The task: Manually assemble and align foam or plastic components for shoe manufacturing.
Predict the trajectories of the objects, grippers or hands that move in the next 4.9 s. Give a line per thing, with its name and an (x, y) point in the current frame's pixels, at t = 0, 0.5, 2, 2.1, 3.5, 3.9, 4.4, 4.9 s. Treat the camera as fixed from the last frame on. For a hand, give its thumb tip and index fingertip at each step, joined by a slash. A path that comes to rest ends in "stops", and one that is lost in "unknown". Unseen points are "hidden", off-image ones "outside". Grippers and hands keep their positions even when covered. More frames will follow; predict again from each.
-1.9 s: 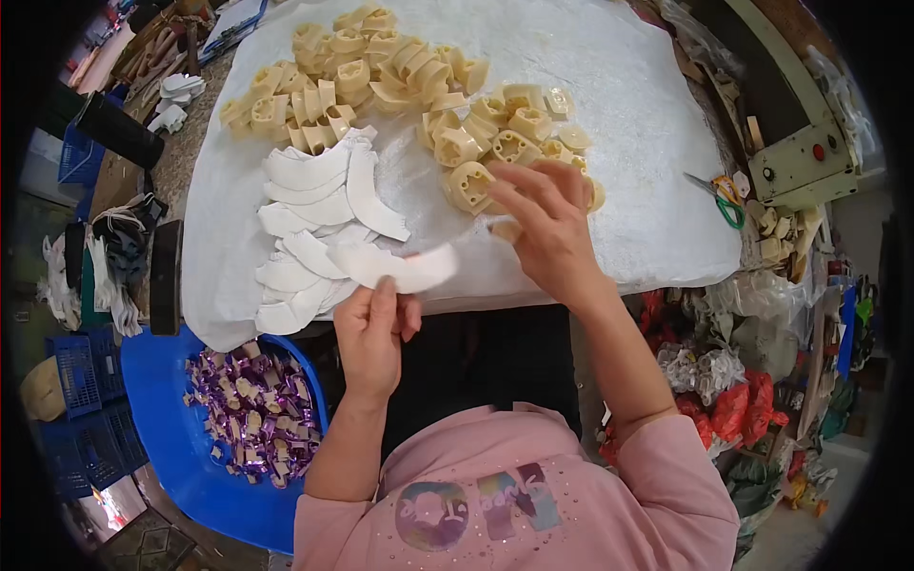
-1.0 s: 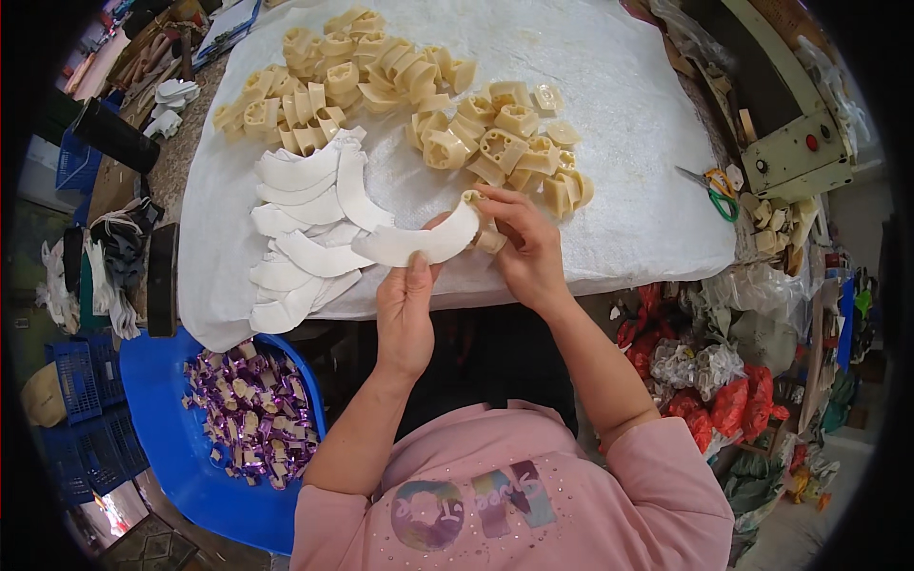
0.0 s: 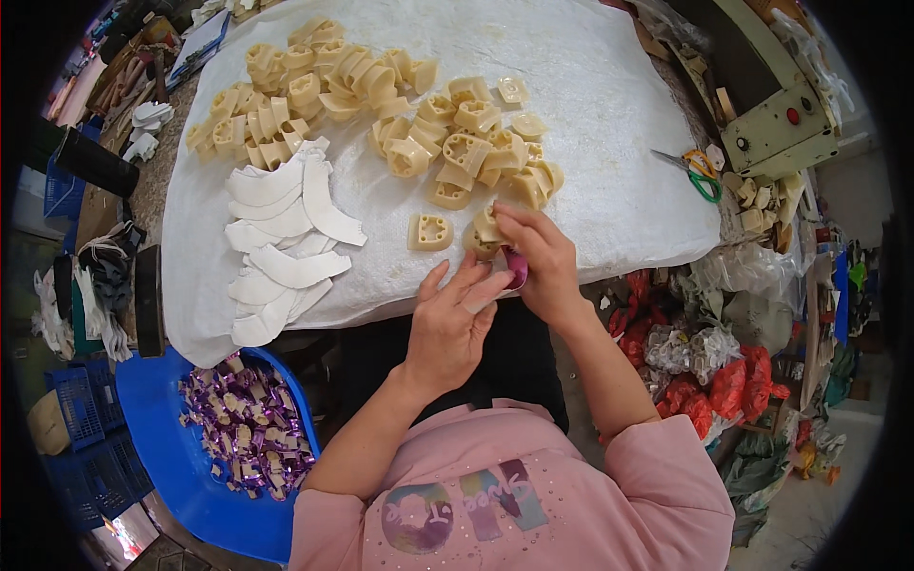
curved white and metallic purple strip: (493, 283) (413, 255) (380, 314) (381, 315) (388, 281) (433, 316) (410, 349) (429, 350)
beige plastic heel block: (493, 223) (535, 220) (406, 306) (407, 307) (375, 313) (420, 352) (428, 331) (438, 347)
left hand: (492, 301)/(508, 275) (419, 271)/(440, 255) (370, 319)/(383, 297) (373, 320)/(385, 299) (384, 335)/(378, 331) (412, 366)/(401, 363) (425, 349)/(424, 347) (441, 355)/(427, 366)
right hand: (504, 251)/(501, 220) (540, 240)/(547, 202) (442, 325)/(427, 314) (442, 325)/(430, 317) (414, 359)/(408, 331) (472, 306)/(447, 301) (456, 329)/(433, 323) (437, 347)/(420, 312)

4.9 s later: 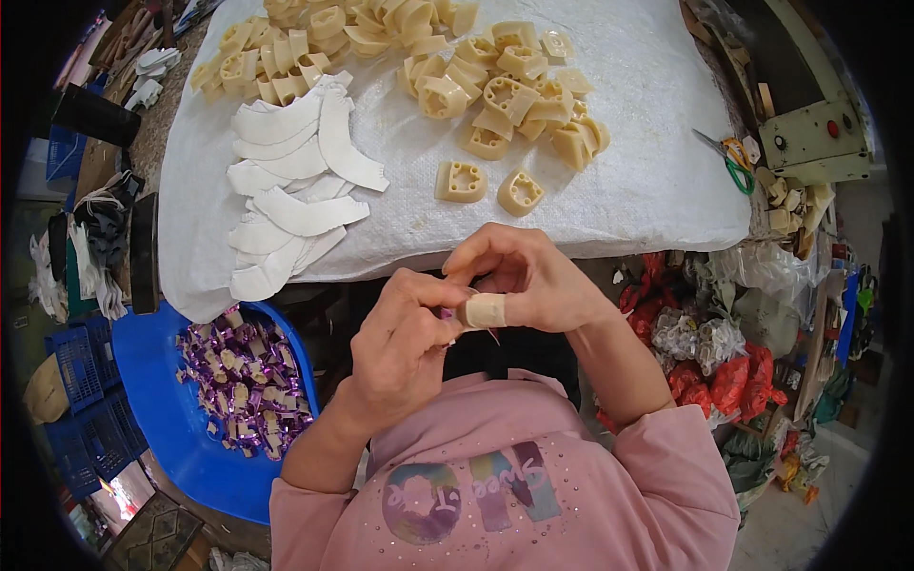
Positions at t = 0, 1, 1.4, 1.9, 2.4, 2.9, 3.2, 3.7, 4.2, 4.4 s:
curved white and metallic purple strip: (454, 314) (443, 286) (443, 279) (440, 273) (466, 337) (424, 286) (410, 275) (440, 286) (460, 300) (460, 304)
beige plastic heel block: (466, 313) (466, 280) (462, 274) (451, 293) (458, 324) (435, 291) (426, 276) (446, 283) (463, 297) (461, 303)
left hand: (466, 321)/(452, 333) (459, 284)/(446, 279) (460, 296)/(451, 292) (434, 290)/(447, 235) (432, 319)/(430, 230) (425, 287)/(407, 232) (348, 287)/(394, 202) (452, 308)/(426, 247) (467, 306)/(441, 265) (478, 305)/(444, 277)
right hand: (465, 312)/(446, 270) (468, 277)/(469, 263) (479, 279)/(456, 233) (452, 316)/(444, 257) (433, 295)/(425, 293) (447, 295)/(415, 258) (455, 262)/(435, 226) (470, 243)/(452, 248) (473, 252)/(460, 266) (479, 263)/(454, 269)

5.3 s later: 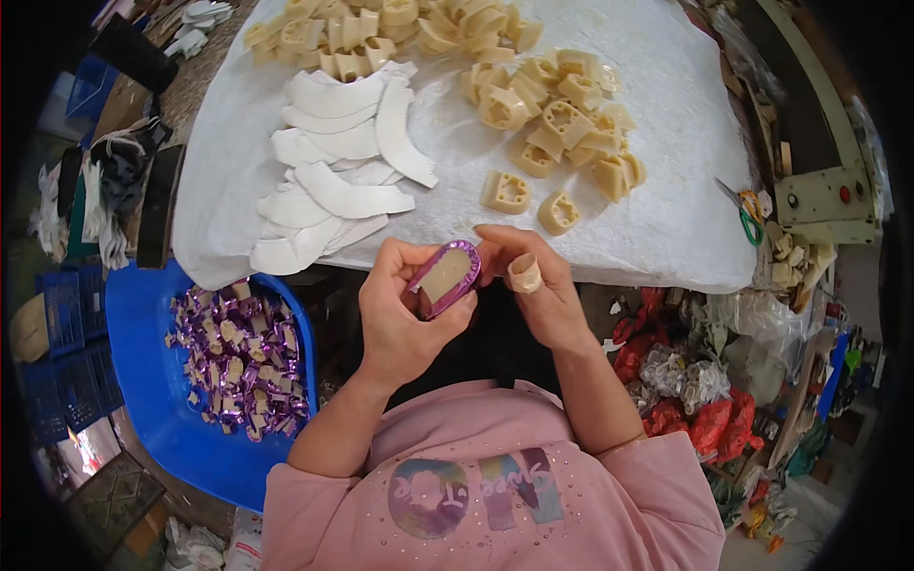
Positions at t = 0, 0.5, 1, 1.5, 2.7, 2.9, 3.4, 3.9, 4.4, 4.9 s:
curved white and metallic purple strip: (447, 277) (388, 276) hidden hidden hidden hidden hidden hidden hidden hidden
beige plastic heel block: (446, 276) (388, 288) hidden hidden hidden hidden hidden hidden hidden hidden
curved white and metallic purple strip: (396, 140) (396, 140) (395, 130) (436, 235) (434, 254) (436, 260) (438, 271) (454, 276) (481, 279) (482, 264)
beige plastic heel block: (558, 213) (558, 213) (558, 213) (558, 213) (511, 281) (499, 295) (489, 280) (482, 271) (496, 276) (495, 297)
left hand: (471, 291)/(438, 255) (394, 300)/(403, 282) (196, 346)/(163, 334) (417, 232)/(460, 217) (433, 265)/(471, 233) (439, 276)/(469, 246) (448, 290)/(468, 259) (445, 285)/(452, 263) (468, 294)/(468, 268) (502, 303)/(483, 303)
right hand: (501, 267)/(476, 233) (425, 282)/(418, 247) (460, 179)/(446, 165) (533, 240)/(540, 216) (509, 286)/(532, 262) (496, 292)/(516, 277) (502, 272)/(516, 260) (504, 298)/(499, 285) (497, 292)/(499, 279) (495, 320)/(488, 307)

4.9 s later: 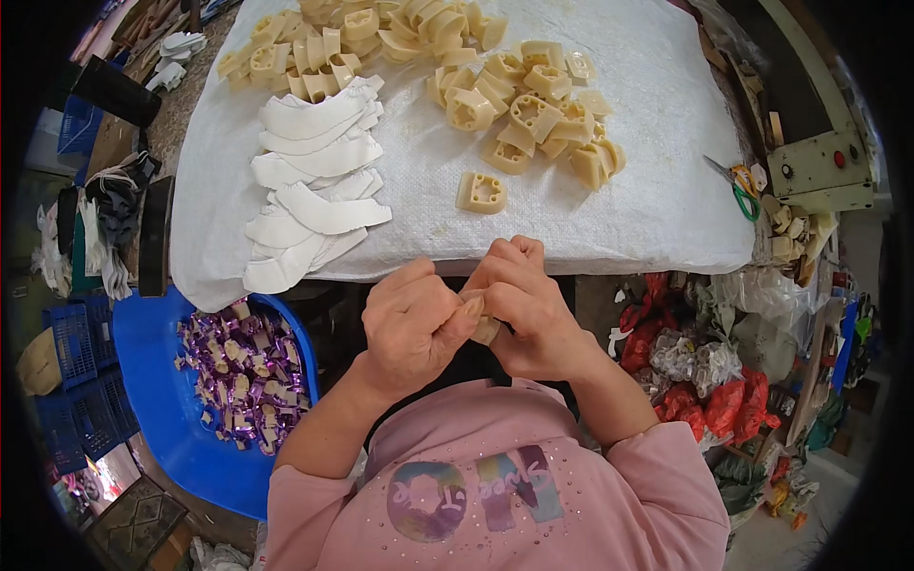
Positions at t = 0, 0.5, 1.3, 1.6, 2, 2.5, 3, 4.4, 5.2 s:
curved white and metallic purple strip: (454, 269) (454, 252) (439, 303) (460, 324) (470, 306) (446, 278) (485, 287) (457, 278) (482, 271)
beige plastic heel block: (473, 300) (435, 282) (466, 283) (479, 319) (472, 288) (472, 277) (471, 282) (473, 299) (475, 272)
left hand: (481, 304)/(461, 306) (423, 305)/(427, 299) (449, 305)/(451, 304) (458, 321)/(447, 330) (459, 305)/(451, 302) (468, 284)/(458, 276) (471, 301)/(459, 291) (449, 287)/(450, 234) (504, 318)/(451, 230)
right hand: (479, 321)/(468, 310) (486, 298)/(485, 278) (492, 285)/(465, 279) (486, 322)/(465, 270) (469, 281)/(453, 236) (481, 279)/(479, 260) (499, 291)/(488, 256) (485, 301)/(447, 266) (480, 291)/(476, 254)

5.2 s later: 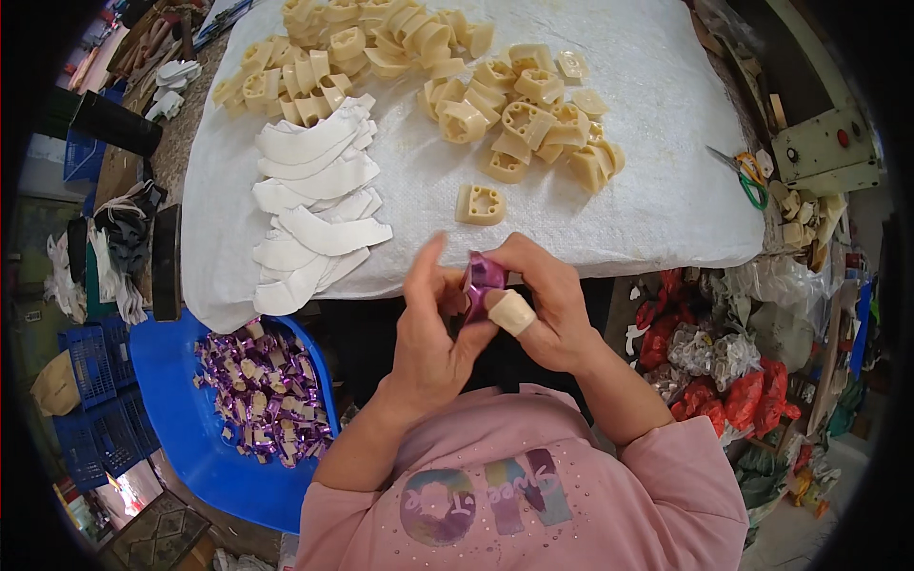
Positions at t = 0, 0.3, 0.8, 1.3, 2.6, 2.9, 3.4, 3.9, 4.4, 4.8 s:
curved white and metallic purple strip: (481, 283) (469, 310) (471, 321) (465, 311) (463, 314) (463, 336) (318, 317) hidden hidden hidden
beige plastic heel block: (473, 285) (475, 307) (474, 320) (465, 311) (460, 313) (460, 332) (315, 316) hidden hidden hidden
curved white and metallic purple strip: (331, 237) (331, 237) (331, 237) (331, 237) (331, 237) (331, 237) (331, 237) (326, 233) (361, 234) (382, 260)
left hand: (506, 329)/(448, 244) (462, 320)/(460, 272) (496, 328)/(460, 304) (489, 306)/(448, 298) (474, 316)/(448, 306) (480, 330)/(451, 306) (327, 326)/(295, 309) (280, 333)/(255, 311) (389, 294)/(397, 269) (377, 261)/(397, 233)
right hand: (479, 304)/(475, 266) (492, 267)/(480, 278) (495, 287)/(474, 285) (490, 275)/(456, 270) (478, 273)/(459, 286) (460, 298)/(451, 306) (424, 250)/(408, 229) (412, 235)/(380, 220) (451, 261)/(446, 250) (488, 228)/(476, 203)

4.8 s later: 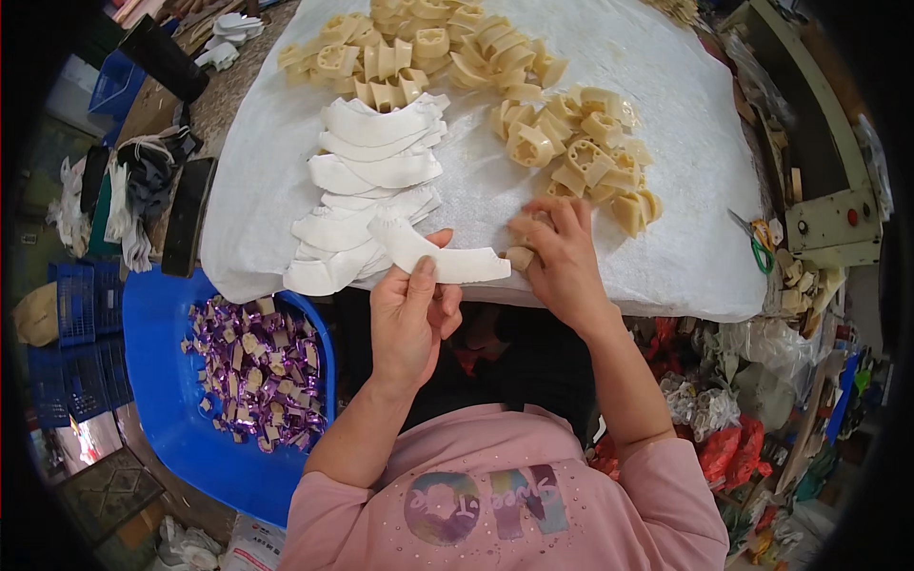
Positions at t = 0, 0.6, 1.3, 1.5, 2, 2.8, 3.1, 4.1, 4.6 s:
curved white and metallic purple strip: (436, 261) (452, 277) (459, 293) (453, 297) (467, 295) (496, 308) (483, 337) (481, 333) (500, 350)
beige plastic heel block: (537, 226) (571, 269) (516, 314) (502, 310) (489, 293) (510, 313) (490, 306) (511, 316) (513, 342)
left hand: (428, 261)/(448, 238) (427, 277)/(462, 256) (468, 313)/(494, 285) (463, 312)/(487, 284) (461, 302)/(470, 287) (502, 314)/(485, 311) (487, 324)/(486, 318) (498, 330)/(495, 332) (496, 343)/(499, 346)
right hand: (530, 251)/(526, 225) (576, 285)/(579, 250) (524, 313)/(536, 301) (515, 308)/(524, 295) (514, 314)/(507, 298) (506, 337)/(501, 314) (503, 332)/(499, 313) (536, 321)/(509, 306) (518, 336)/(502, 297)

